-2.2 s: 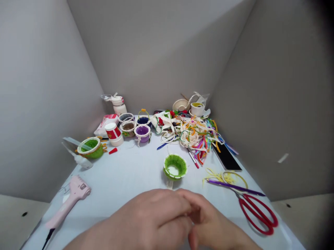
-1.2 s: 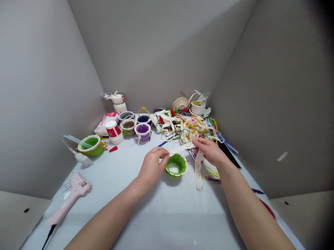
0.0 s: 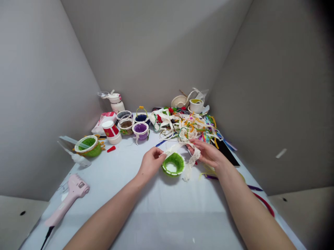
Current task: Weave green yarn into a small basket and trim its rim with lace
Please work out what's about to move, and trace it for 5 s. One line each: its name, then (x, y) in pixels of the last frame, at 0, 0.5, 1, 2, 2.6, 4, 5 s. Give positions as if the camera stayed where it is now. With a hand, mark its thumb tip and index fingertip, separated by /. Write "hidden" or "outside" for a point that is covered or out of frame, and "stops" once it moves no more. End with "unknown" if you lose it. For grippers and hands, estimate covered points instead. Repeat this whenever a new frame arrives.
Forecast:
small green yarn basket: (173, 165) (168, 170) (161, 165) (160, 164) (160, 164) (163, 172) (164, 171)
white lace strip: (190, 147) (181, 154) (162, 150) (176, 158) (170, 153) (186, 161) (186, 160)
thin white tape backing strip: hidden hidden hidden hidden hidden (193, 145) (224, 132)
left hand: (166, 154)/(164, 156) (164, 154)/(161, 150) (157, 152)/(157, 150) (123, 145)/(124, 145) (121, 146)/(125, 146) (178, 162)/(175, 167) (173, 161)/(169, 167)
right hand: (193, 143)/(191, 141) (172, 154)/(169, 150) (163, 151)/(162, 152) (170, 145)/(168, 144) (168, 149)/(166, 148) (206, 119)/(209, 126) (237, 115)/(242, 121)

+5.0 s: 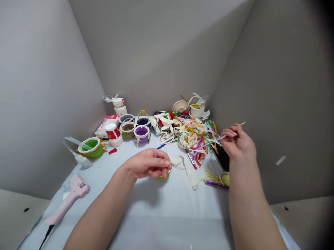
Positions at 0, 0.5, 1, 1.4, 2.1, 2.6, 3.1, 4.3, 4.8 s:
small green yarn basket: (163, 174) (160, 167) (160, 167) (160, 167) (160, 166) (160, 167) (160, 166) (162, 167) (163, 167)
white lace strip: (185, 163) (184, 162) (184, 162) (175, 160) (176, 160) (174, 161) (175, 161) (176, 160) (181, 160)
thin white tape backing strip: (222, 138) (236, 162) hidden hidden hidden hidden hidden hidden hidden
left hand: (171, 164)/(167, 169) (173, 205)/(171, 213) (160, 154)/(153, 152) (155, 153)/(157, 150) (157, 152)/(159, 148) (155, 155)/(153, 155) (155, 155)/(155, 149) (159, 155)/(158, 150) (161, 156)/(159, 151)
right hand: (235, 121)/(241, 127) (263, 131)/(263, 128) (176, 143)/(174, 145) (169, 149)/(167, 150) (167, 148)/(173, 152) (163, 151)/(171, 154) (164, 151)/(171, 153) (172, 145)/(170, 145) (174, 146)/(173, 150)

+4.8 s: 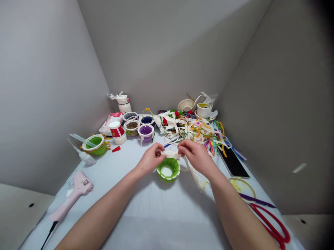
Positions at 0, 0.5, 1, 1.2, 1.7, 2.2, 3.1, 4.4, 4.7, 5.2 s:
white lace strip: (188, 162) (168, 152) (168, 154) (168, 153) (195, 177) (194, 177) (194, 177) (196, 180) (168, 157) (168, 158)
left hand: (165, 156)/(164, 151) (166, 156)/(164, 151) (167, 158)/(163, 152) (165, 158)/(162, 151) (165, 157)/(162, 151) (167, 157)/(164, 153) (167, 159)/(166, 157) (167, 158)/(166, 158) (167, 159)/(167, 158) (167, 161)/(166, 155)
right hand: (180, 148)/(179, 151) (173, 156)/(173, 155) (173, 156)/(172, 155) (172, 156)/(172, 155) (172, 154)/(174, 147) (172, 154)/(175, 155) (171, 153)/(175, 155) (171, 155)/(174, 158) (172, 159)/(173, 160) (173, 159)/(173, 161)

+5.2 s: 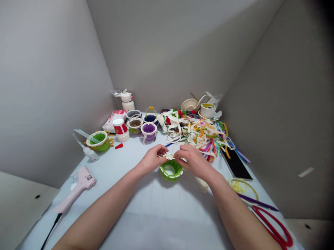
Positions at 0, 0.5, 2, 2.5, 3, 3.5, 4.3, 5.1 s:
white lace strip: (170, 156) (198, 176) (195, 170) (195, 170) (196, 173) (197, 175) (197, 179) (197, 180)
right hand: (176, 158)/(175, 159) (175, 153)/(176, 157) (175, 152)/(179, 157) (174, 153)/(179, 157) (176, 155)/(183, 159) (175, 152)/(181, 156) (173, 157)/(173, 155) (173, 156)/(173, 157)

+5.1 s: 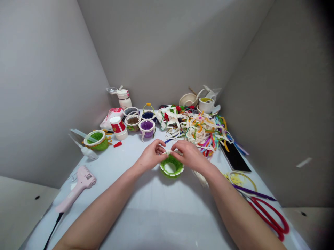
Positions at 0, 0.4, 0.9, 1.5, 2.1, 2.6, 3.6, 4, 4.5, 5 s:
small green yarn basket: (172, 166) (172, 166) (172, 166) (172, 166) (172, 167) (167, 168) (174, 125) (194, 112) (175, 149) (170, 157)
white lace strip: (197, 174) (197, 174) (197, 172) (198, 173) (198, 173) (190, 166) (184, 155) (175, 147) (163, 160) (163, 170)
left hand: (168, 157)/(165, 148) (170, 154)/(168, 152) (168, 154)/(169, 154) (169, 154)/(169, 154) (169, 154)/(169, 155) (176, 159)/(177, 161) (169, 152)/(163, 144) (174, 146)/(176, 152) (145, 151)/(146, 155) (166, 172)/(161, 170)
right hand: (172, 152)/(172, 153) (172, 152)/(172, 153) (177, 151)/(176, 152) (177, 153)/(175, 154) (178, 155)/(177, 157) (183, 158)/(182, 160) (186, 131)/(184, 132) (208, 120)/(205, 121) (183, 156)/(180, 158) (179, 170)/(176, 162)

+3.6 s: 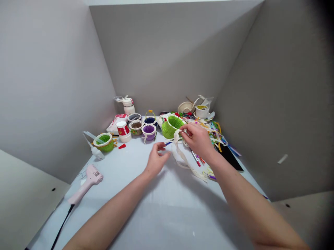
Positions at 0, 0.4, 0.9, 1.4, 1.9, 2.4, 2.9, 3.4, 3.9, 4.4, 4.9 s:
small green yarn basket: (173, 127) (188, 116) (174, 149) (169, 156) stops
white lace strip: (181, 151) (174, 144) (163, 158) (164, 167) (142, 166) (146, 166) (167, 174) (168, 180) (168, 180) (162, 175) (160, 174)
left hand: (169, 151)/(164, 145) (173, 145)/(174, 150) (148, 150)/(149, 154) (166, 168)/(162, 168) (167, 170)/(166, 169) (171, 179)/(172, 180) (169, 167)/(169, 170) (169, 166)/(169, 169) (168, 164)/(167, 166) (166, 158)/(166, 160) (164, 157)/(165, 159)
right hand: (183, 132)/(181, 133) (199, 122)/(197, 124) (181, 154)/(178, 156) (178, 167)/(175, 161) (178, 163)/(176, 162) (182, 169)/(179, 164) (183, 170)/(183, 173) (179, 165)/(177, 161) (175, 164)/(172, 165) (176, 163)/(172, 165) (174, 163)/(172, 162)

